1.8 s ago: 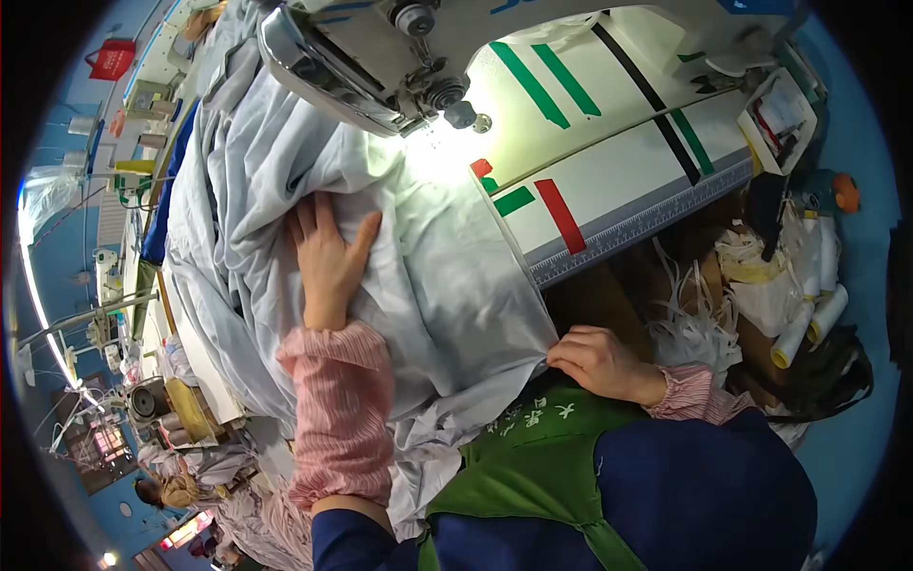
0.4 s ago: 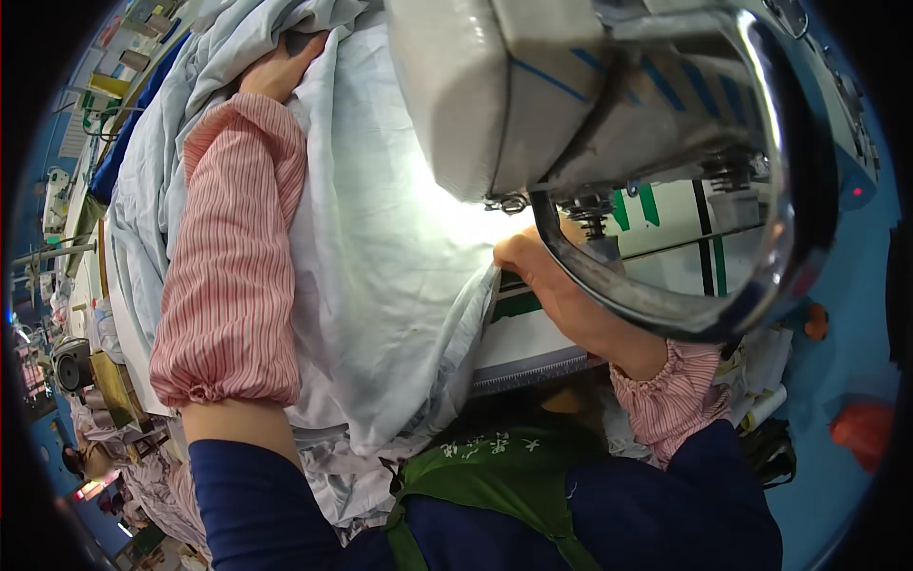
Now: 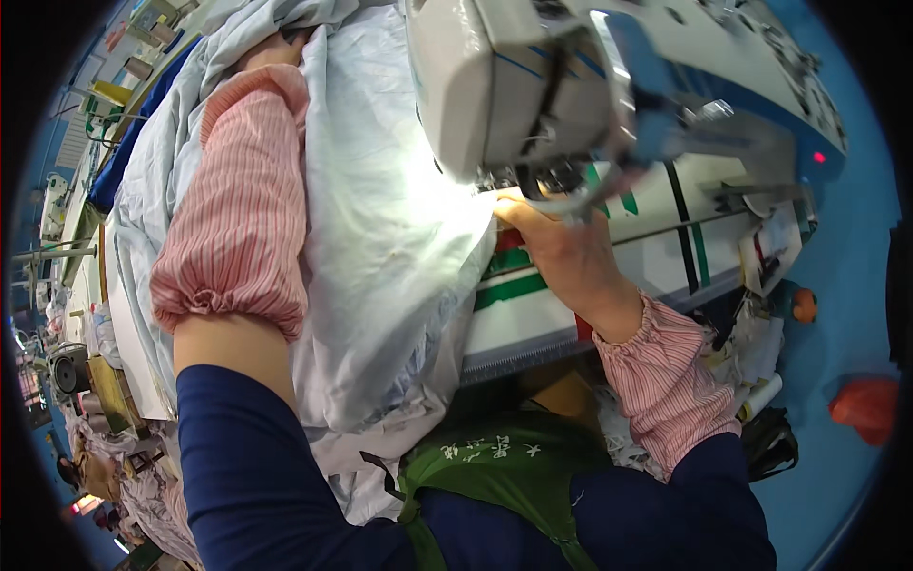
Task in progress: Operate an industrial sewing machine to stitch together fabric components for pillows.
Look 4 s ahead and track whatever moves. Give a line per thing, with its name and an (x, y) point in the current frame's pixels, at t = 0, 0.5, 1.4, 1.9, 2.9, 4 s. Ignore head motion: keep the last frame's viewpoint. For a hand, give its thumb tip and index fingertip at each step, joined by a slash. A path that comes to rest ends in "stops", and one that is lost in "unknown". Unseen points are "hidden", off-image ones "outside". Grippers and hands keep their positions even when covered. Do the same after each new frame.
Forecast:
pale blue-grey pillow fabric: (357, 214) (312, 347) (346, 505) (409, 524) (346, 297) (340, 251)
left hand: (313, 29)/(284, 16) (378, 402)/(376, 399) (403, 565)/(402, 567) (528, 552)/(528, 550) (328, 222)/(278, 178) (302, 71)/(272, 66)
right hand: (520, 231)/(503, 217) (485, 436)/(472, 436) (513, 535)/(502, 536) (556, 540)/(552, 545) (527, 457)/(525, 453) (518, 361)/(516, 351)

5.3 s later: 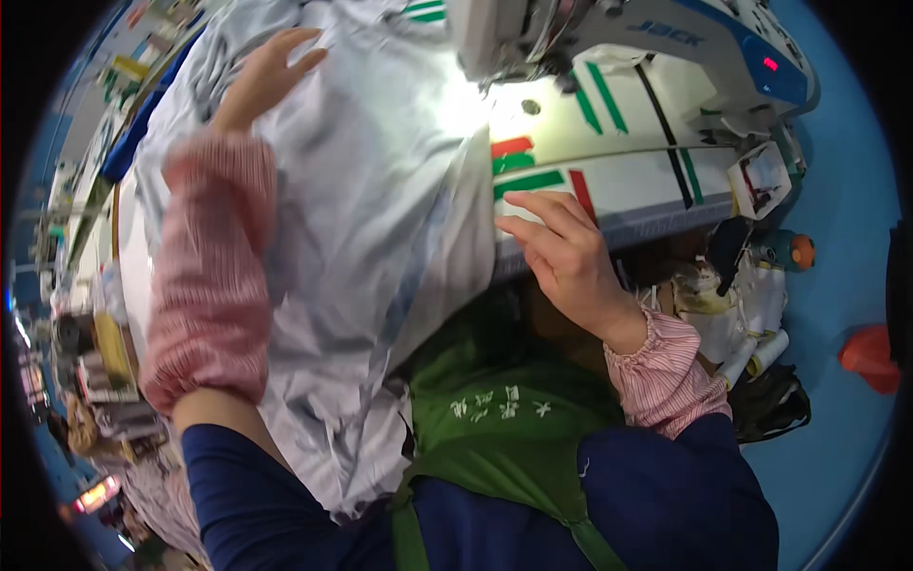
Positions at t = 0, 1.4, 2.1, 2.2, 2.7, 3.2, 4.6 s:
pale blue-grey pillow fabric: (342, 193) (405, 401) (376, 231) (374, 217) (381, 193) (373, 196) (351, 237)
left hand: (333, 51)/(333, 33) (534, 533)/(545, 532) (338, 225)/(289, 192) (338, 214)/(286, 179) (321, 147)/(286, 114) (315, 88)/(285, 69) (303, 315)/(305, 308)
right hand: (538, 236)/(515, 218) (576, 480)/(573, 482) (549, 419)/(551, 416) (549, 411)/(550, 407) (538, 377)/(540, 370) (533, 312)/(542, 304) (519, 376)/(513, 370)

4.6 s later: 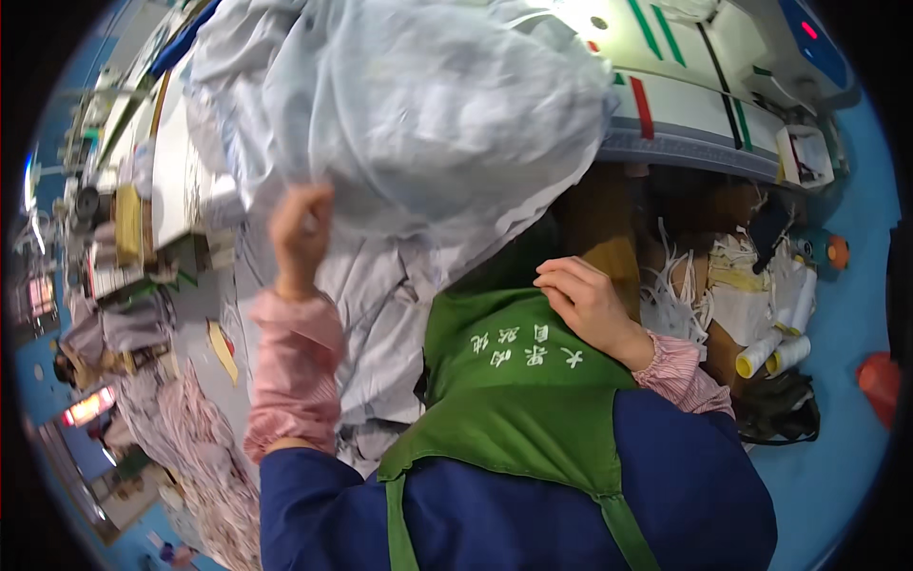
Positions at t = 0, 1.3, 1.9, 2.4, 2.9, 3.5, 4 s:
pale blue-grey pillow fabric: (392, 121) (439, 161) (436, 194) (462, 169) (496, 152) (488, 151) (423, 87)
left hand: (329, 195)/(332, 185) (503, 292)/(515, 281) (421, 307)/(435, 292) (372, 293)/(368, 284) (331, 282)/(331, 275) (262, 272)/(263, 268) (428, 215)/(426, 165)
right hand: (547, 288)/(543, 279) (542, 290)/(540, 273) (532, 331)/(526, 325) (639, 285)/(641, 280) (662, 270)/(668, 267) (677, 287)/(691, 275) (506, 199)/(496, 172)

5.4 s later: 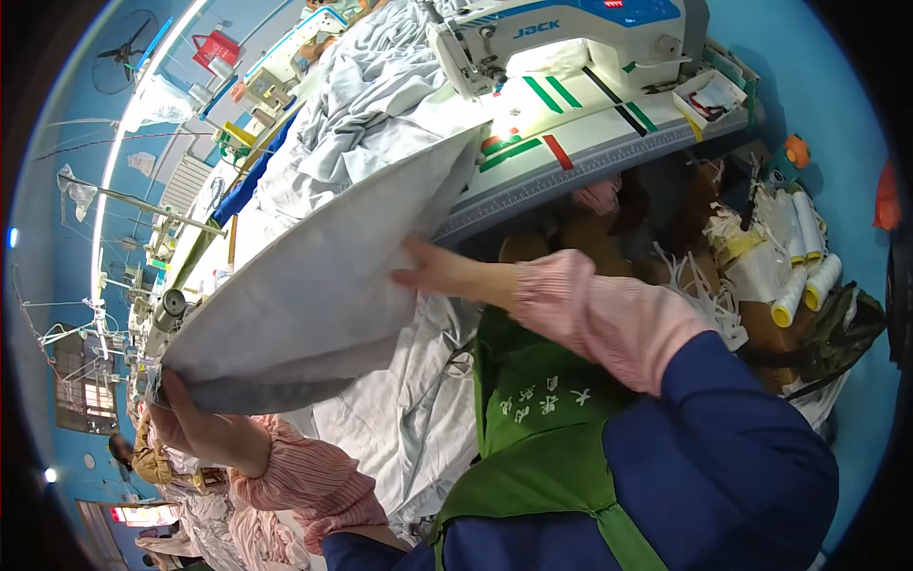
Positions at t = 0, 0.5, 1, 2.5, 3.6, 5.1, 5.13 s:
pale blue-grey pillow fabric: (328, 236) (308, 225) (366, 186) (429, 144) (429, 145) (416, 168) (416, 169)
left hand: (169, 374)/(160, 363) (181, 326)/(173, 313) (244, 348)/(245, 342) (477, 199)/(483, 184) (472, 178)/(473, 167) (545, 276)/(546, 264) (546, 276)/(548, 264)
right hand: (391, 275)/(396, 238) (356, 187)/(355, 169) (491, 244)/(487, 239) (549, 222)/(546, 214) (545, 206)/(542, 198) (511, 134)/(504, 135) (514, 134)/(506, 134)

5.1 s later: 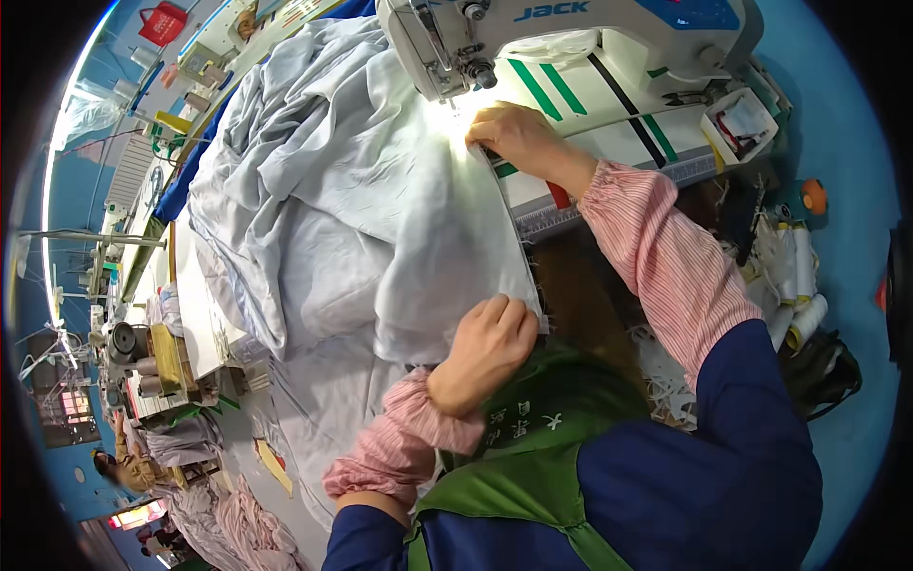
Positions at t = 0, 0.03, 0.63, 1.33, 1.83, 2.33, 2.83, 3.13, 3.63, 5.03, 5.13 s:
pale blue-grey pillow fabric: (357, 200) (356, 201) (358, 196) (372, 197) (372, 193) (358, 191) (360, 183) (340, 168) (345, 193) (343, 167) (343, 167)
left hand: (520, 347)/(523, 334) (521, 342)/(524, 330) (520, 311)/(519, 301) (512, 282)/(516, 267) (510, 266)/(519, 250) (514, 278)/(521, 256) (294, 218)/(275, 211) (292, 178)/(285, 173) (268, 209)/(262, 204) (498, 202)/(533, 199) (501, 204)/(532, 201)
right hand: (482, 140)/(473, 141) (487, 140)/(476, 141) (496, 161)/(479, 158) (492, 152)/(475, 149) (495, 150)/(476, 144) (510, 200)/(492, 194) (518, 226)/(508, 215) (511, 233)/(502, 222) (726, 132)/(727, 129) (550, 223)/(557, 226) (546, 224)/(553, 226)

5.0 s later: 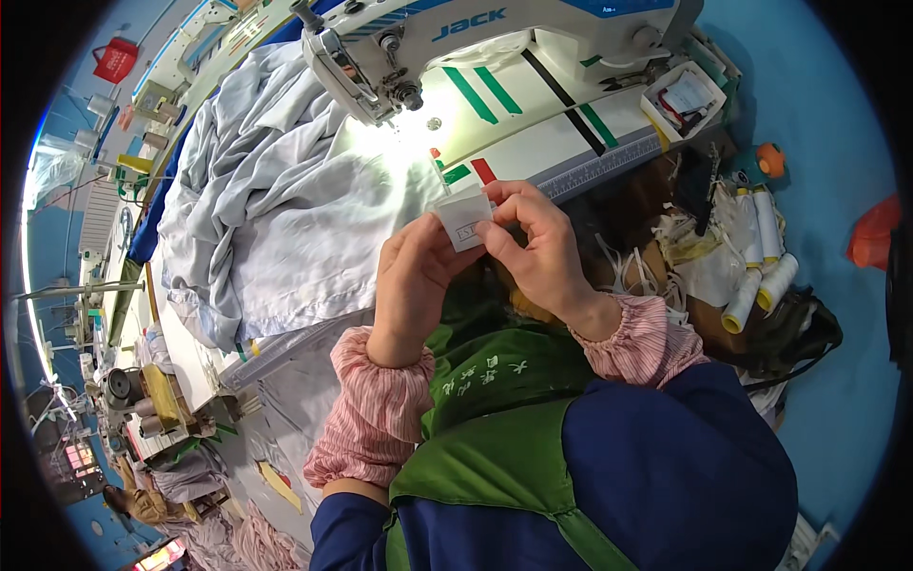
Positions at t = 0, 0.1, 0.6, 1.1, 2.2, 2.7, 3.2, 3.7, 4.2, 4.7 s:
pale blue-grey pillow fabric: (292, 207) (292, 207) (292, 207) (292, 207) (300, 178) (301, 177) (300, 176) (297, 185) (280, 235) (294, 214)
small white printed label: (465, 221) (464, 220) (463, 219) (456, 219) (412, 163) (407, 150) (406, 144) hidden hidden hidden
left hand: (431, 217)/(465, 209) (435, 219)/(465, 210) (443, 222)/(469, 217) (447, 225)/(448, 229) (401, 176)/(405, 166) (392, 163)/(394, 153) (389, 158)/(393, 151) (358, 187)/(367, 165) (307, 325)/(288, 301) (269, 337)/(272, 321)
right hand: (485, 228)/(492, 229) (482, 229)/(489, 230) (479, 229)/(487, 230) (461, 215)/(464, 204) (473, 260)/(461, 254) (478, 259)/(465, 251) (475, 252)/(463, 243) (470, 218)/(454, 210) (465, 214)/(453, 210) (478, 219)/(465, 212)

